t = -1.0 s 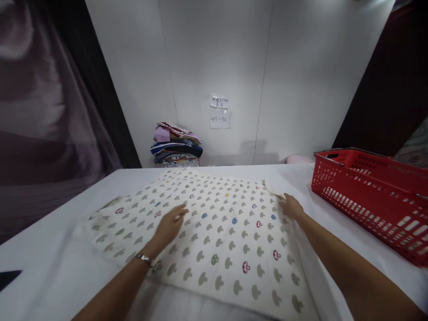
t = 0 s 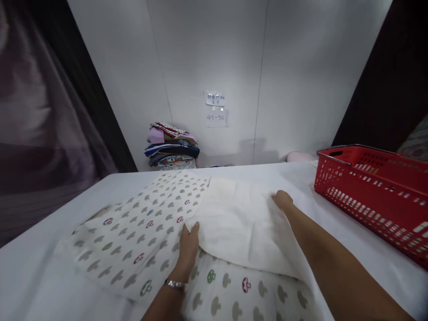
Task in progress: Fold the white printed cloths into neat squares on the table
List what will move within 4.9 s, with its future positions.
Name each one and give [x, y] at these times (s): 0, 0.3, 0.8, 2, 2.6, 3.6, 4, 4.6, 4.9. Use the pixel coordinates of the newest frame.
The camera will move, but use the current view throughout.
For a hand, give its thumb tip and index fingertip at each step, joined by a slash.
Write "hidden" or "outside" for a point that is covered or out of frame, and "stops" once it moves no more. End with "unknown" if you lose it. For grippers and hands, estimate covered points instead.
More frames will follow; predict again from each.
white mushroom-print cloth: [202, 234] [203, 240] [194, 236] [194, 232] [193, 231] [208, 235] [211, 234] [214, 234] [230, 229]
right hand: [275, 197]/[276, 198] [260, 190]/[260, 191] [221, 235]/[217, 234] [223, 251]/[211, 233] [223, 241]/[215, 235] [267, 216]/[255, 209] [287, 217]/[279, 209] [290, 196]/[289, 194] [311, 149]/[316, 148]

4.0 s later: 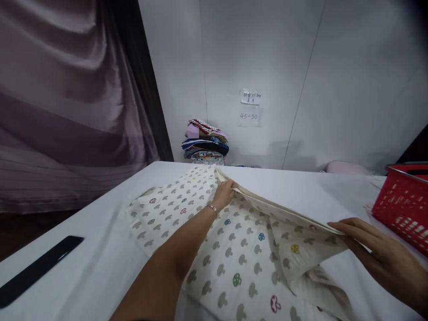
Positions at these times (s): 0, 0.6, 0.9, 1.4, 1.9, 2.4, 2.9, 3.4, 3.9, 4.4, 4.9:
white mushroom-print cloth: [239, 234] [242, 234] [262, 234] [247, 264] [242, 270] [237, 285] [238, 268] [247, 274] [248, 274] [246, 276] [252, 279]
left hand: [232, 190]/[237, 184] [234, 188]/[235, 189] [248, 170]/[248, 167] [243, 235]/[241, 234] [243, 239]/[235, 244] [280, 263]/[274, 262] [223, 266]/[221, 267] [200, 235]/[205, 233] [223, 249]/[227, 234] [231, 247]/[232, 242] [243, 260]/[246, 261]
right hand: [341, 240]/[328, 228] [342, 215]/[340, 212] [387, 160]/[396, 159] [394, 241]/[392, 237] [387, 260]/[367, 246] [278, 270]/[272, 265] [312, 315]/[295, 311] [367, 272]/[362, 271] [349, 282]/[345, 282] [349, 281]/[341, 278] [347, 274]/[341, 274]

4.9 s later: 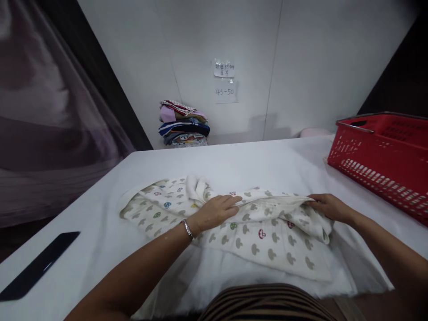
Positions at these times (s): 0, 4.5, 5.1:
white mushroom-print cloth: [241, 223] [255, 186] [240, 188]
left hand: [232, 210]/[235, 211] [203, 227]/[207, 230] [189, 227]/[193, 228]
right hand: [305, 202]/[302, 205] [291, 219]/[283, 212] [212, 234]/[209, 238]

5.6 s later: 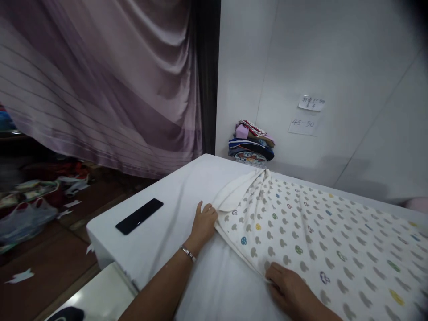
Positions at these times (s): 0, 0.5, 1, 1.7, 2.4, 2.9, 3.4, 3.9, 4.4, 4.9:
white mushroom-print cloth: [311, 234] [300, 228] [298, 227] [289, 221] [278, 218] [277, 218] [279, 220] [287, 223] stops
left hand: [213, 221]/[219, 223] [207, 213]/[204, 215] [211, 207]/[209, 213] [212, 209]/[208, 203] [203, 202]/[200, 194] [205, 203]/[201, 192] [202, 204]/[198, 195] [201, 205]/[197, 197] [197, 208]/[194, 196] [196, 209]/[195, 197]
right hand: [273, 288]/[271, 292] [247, 232]/[245, 233] [232, 204]/[235, 204] [223, 199]/[226, 195] [206, 206]/[208, 200] [206, 203]/[209, 197] [209, 207]/[208, 202] [226, 241]/[227, 241] [219, 245]/[221, 249] [215, 236]/[216, 237]

